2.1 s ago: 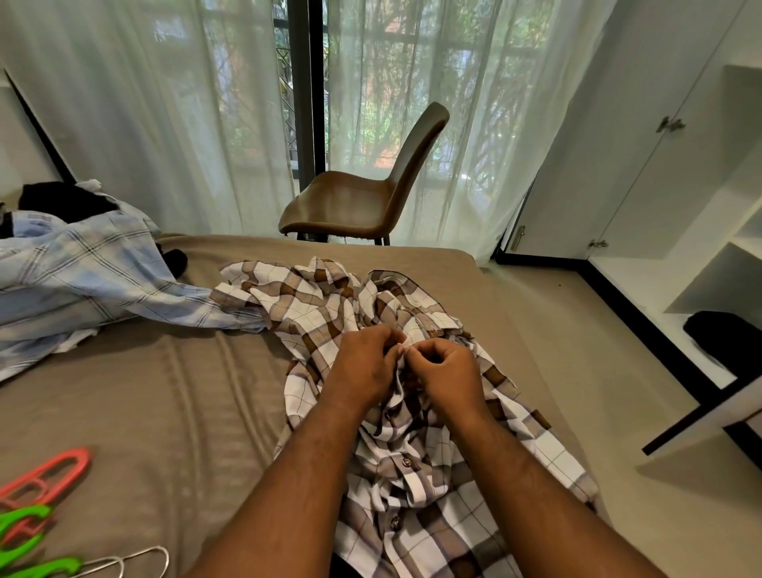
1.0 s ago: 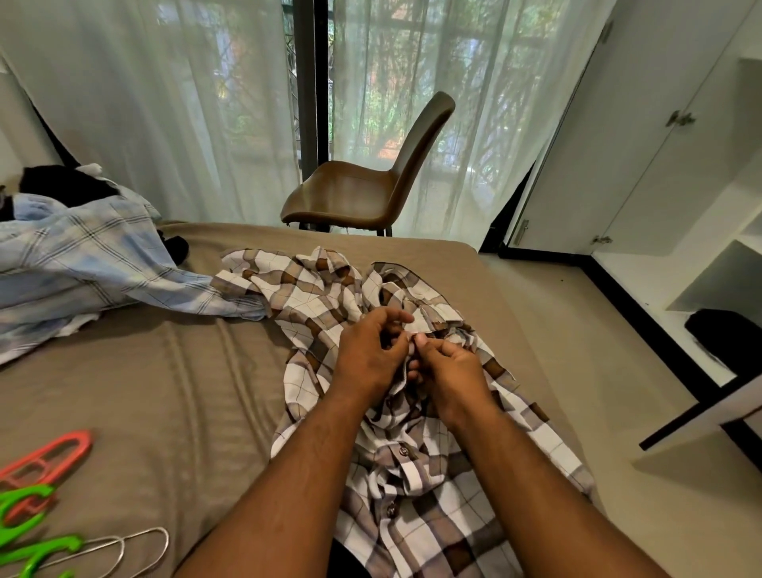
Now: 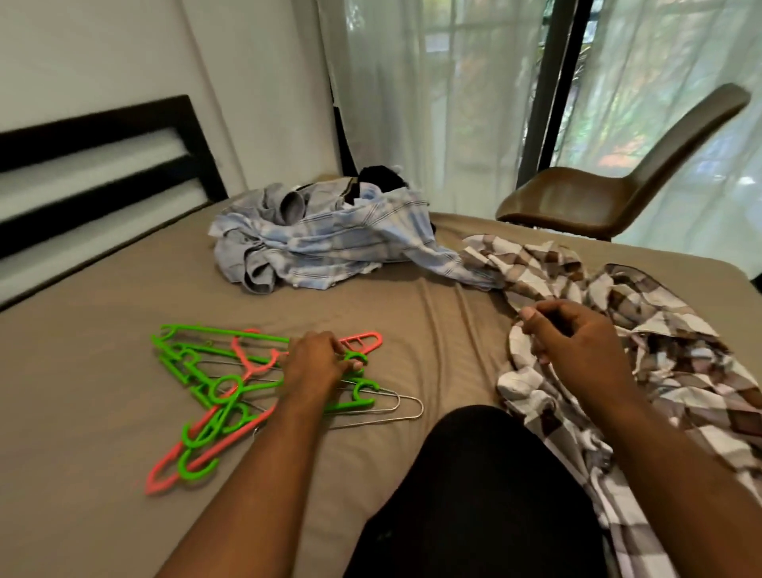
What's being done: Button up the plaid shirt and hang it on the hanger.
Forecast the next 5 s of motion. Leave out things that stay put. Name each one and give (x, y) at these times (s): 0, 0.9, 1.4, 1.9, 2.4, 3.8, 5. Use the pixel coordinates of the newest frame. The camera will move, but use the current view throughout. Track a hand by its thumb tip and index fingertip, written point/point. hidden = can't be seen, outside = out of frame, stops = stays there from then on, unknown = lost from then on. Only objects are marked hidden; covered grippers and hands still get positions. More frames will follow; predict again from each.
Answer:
brown and white plaid shirt: (643, 381) (643, 381) (643, 381) (643, 381) (644, 419) (619, 351) (695, 411)
green plastic hanger: (238, 361) (466, 258) (726, 303) outside outside (683, 236) outside
left hand: (361, 364)/(340, 359) (531, 313)/(557, 309) (658, 418)/(642, 418) (680, 304)/(699, 312) (590, 282)/(604, 272) (519, 204)/(517, 180) (641, 263)/(632, 260)
right hand: (529, 309)/(523, 317) (605, 286)/(581, 299) outside/(751, 289) outside outside (738, 269)/(729, 257) outside

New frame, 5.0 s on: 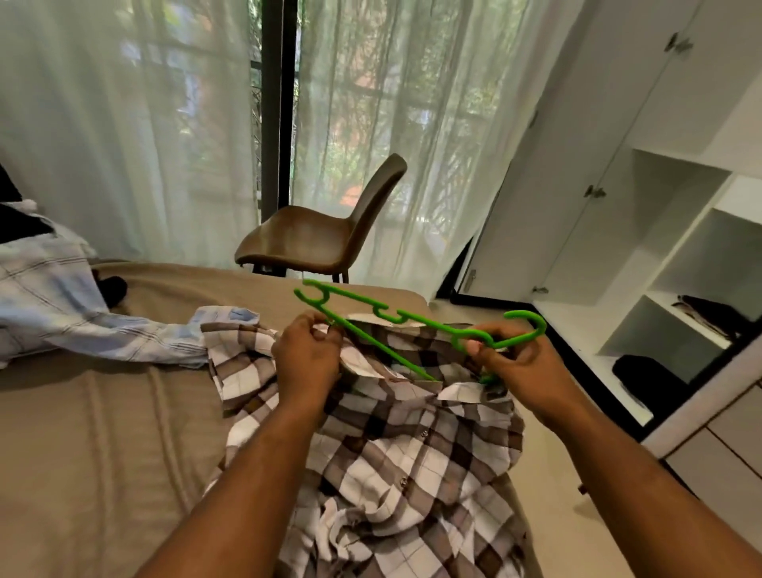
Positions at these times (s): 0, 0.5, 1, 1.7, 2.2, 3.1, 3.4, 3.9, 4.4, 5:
brown and white plaid shirt: (393, 465) (358, 425) (344, 430) (355, 461) (357, 455) (360, 478) (357, 483) (351, 476) (362, 463) (372, 369)
green plastic hanger: (441, 346) (421, 307) (402, 314) (353, 337) (347, 352) (347, 352) (347, 352) (339, 356) (376, 314) (479, 293)
left hand: (334, 322)/(328, 319) (268, 278)/(279, 275) (246, 280)/(259, 274) (233, 348)/(239, 352) (337, 340)/(342, 329) (352, 396)/(355, 395) (365, 400)/(368, 402) (277, 352)/(260, 364) (264, 292)/(266, 285) outside
right hand: (468, 343)/(465, 339) (496, 315)/(489, 316) (467, 314)/(470, 320) (400, 324)/(406, 336) (353, 364)/(365, 387) (364, 397)/(357, 401) (364, 406)/(357, 398) (353, 355)/(371, 360) (400, 320)/(400, 320) (494, 314)/(497, 318)

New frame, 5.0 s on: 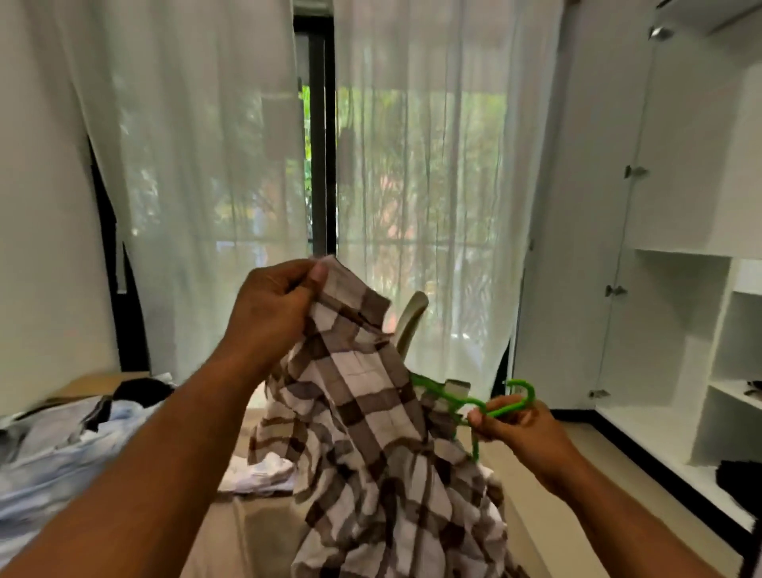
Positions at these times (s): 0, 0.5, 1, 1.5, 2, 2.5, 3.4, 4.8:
brown and white plaid shirt: (387, 465) (410, 481) (464, 492) (431, 480) (428, 488) (434, 510) (414, 466) (423, 352)
green plastic hanger: (455, 405) (434, 362) (437, 315) (418, 303) (381, 304) (403, 328) (372, 316) (428, 22)
left hand: (320, 265)/(336, 263) (360, 244)/(380, 239) (459, 311)/(444, 292) (433, 305)/(411, 290) (385, 292)/(372, 280) (399, 313)/(401, 303) (370, 303)/(354, 292) (206, 228)/(50, 173)
right hand: (471, 419)/(477, 422) (436, 358)/(449, 359) (431, 283)/(437, 289) (482, 335)/(485, 324) (482, 309)/(478, 316) (445, 339)/(438, 366) (533, 274)/(506, 276) outside/(476, 17)

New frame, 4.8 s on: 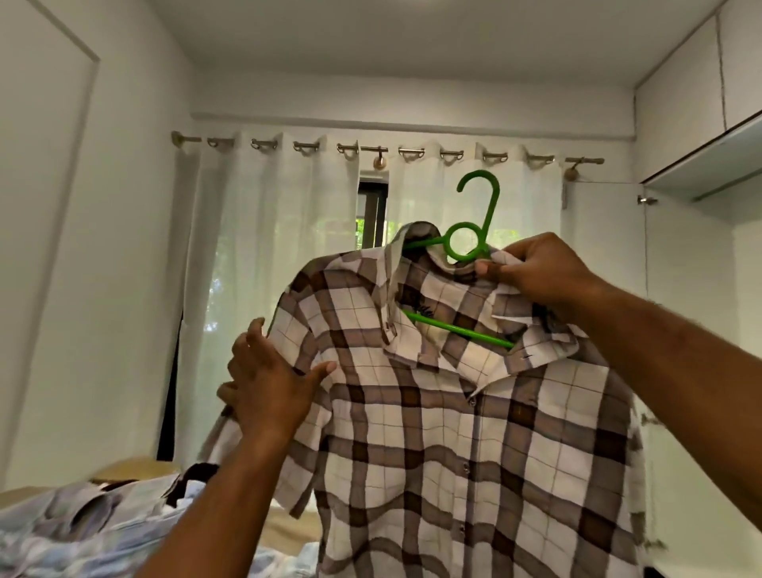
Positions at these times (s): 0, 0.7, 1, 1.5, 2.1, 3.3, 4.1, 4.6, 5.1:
brown and white plaid shirt: (458, 447) (393, 436) (441, 500) outside outside outside outside outside outside
green plastic hanger: (462, 280) (475, 281) (458, 366) outside outside stops
left hand: (336, 360)/(264, 327) (221, 204)/(235, 210) (290, 337)/(289, 349) outside outside outside outside outside outside
right hand: (472, 264)/(485, 271) (510, 254)/(511, 273) (476, 356)/(482, 363) outside outside outside outside outside outside

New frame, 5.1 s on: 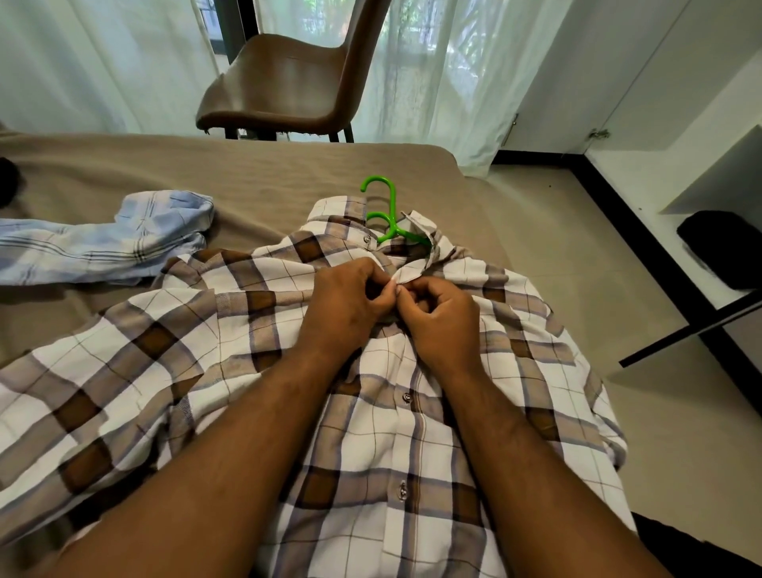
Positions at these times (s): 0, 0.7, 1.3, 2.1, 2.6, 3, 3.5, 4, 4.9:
brown and white plaid shirt: (381, 417) (382, 417) (384, 416) (390, 411) (388, 402) (389, 403) (426, 404) hidden hidden
green plastic hanger: (387, 238) (387, 238) (387, 238) (387, 238) (390, 228) (384, 231) (432, 109) hidden hidden
left hand: (395, 284)/(391, 283) (384, 287)/(375, 277) (385, 284)/(377, 275) (388, 281)/(383, 272) (385, 279)/(390, 273) (387, 278)/(390, 270) (405, 245)/(417, 226) unknown
right hand: (399, 288)/(399, 293) (393, 295)/(390, 274) (409, 278)/(401, 277) (426, 245)/(414, 276) (372, 198)/(387, 207) (364, 227)/(394, 225) (424, 22)/(429, 47) unknown

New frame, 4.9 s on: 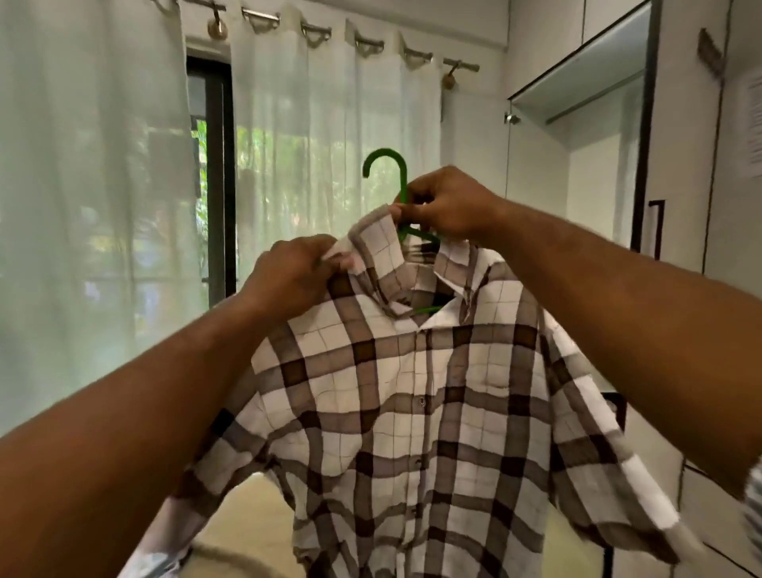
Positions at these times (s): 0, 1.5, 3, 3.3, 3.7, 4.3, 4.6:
brown and white plaid shirt: (417, 429) (562, 197) (550, 188) (583, 172) (628, 157) (666, 142) (686, 138)
green plastic hanger: (411, 244) (557, 144) (549, 144) (578, 129) (613, 115) (634, 95) (649, 92)
left hand: (350, 253)/(337, 270) (549, 143)/(542, 143) (544, 145)/(540, 145) (574, 130)/(571, 133) (617, 113)/(614, 109) (641, 121)/(642, 112) (644, 129)/(646, 119)
right hand: (384, 210)/(397, 221) (557, 121)/(556, 132) (579, 149)/(588, 154) (614, 129)/(614, 135) (641, 101)/(644, 109) (655, 70)/(666, 64) (654, 71)/(666, 61)

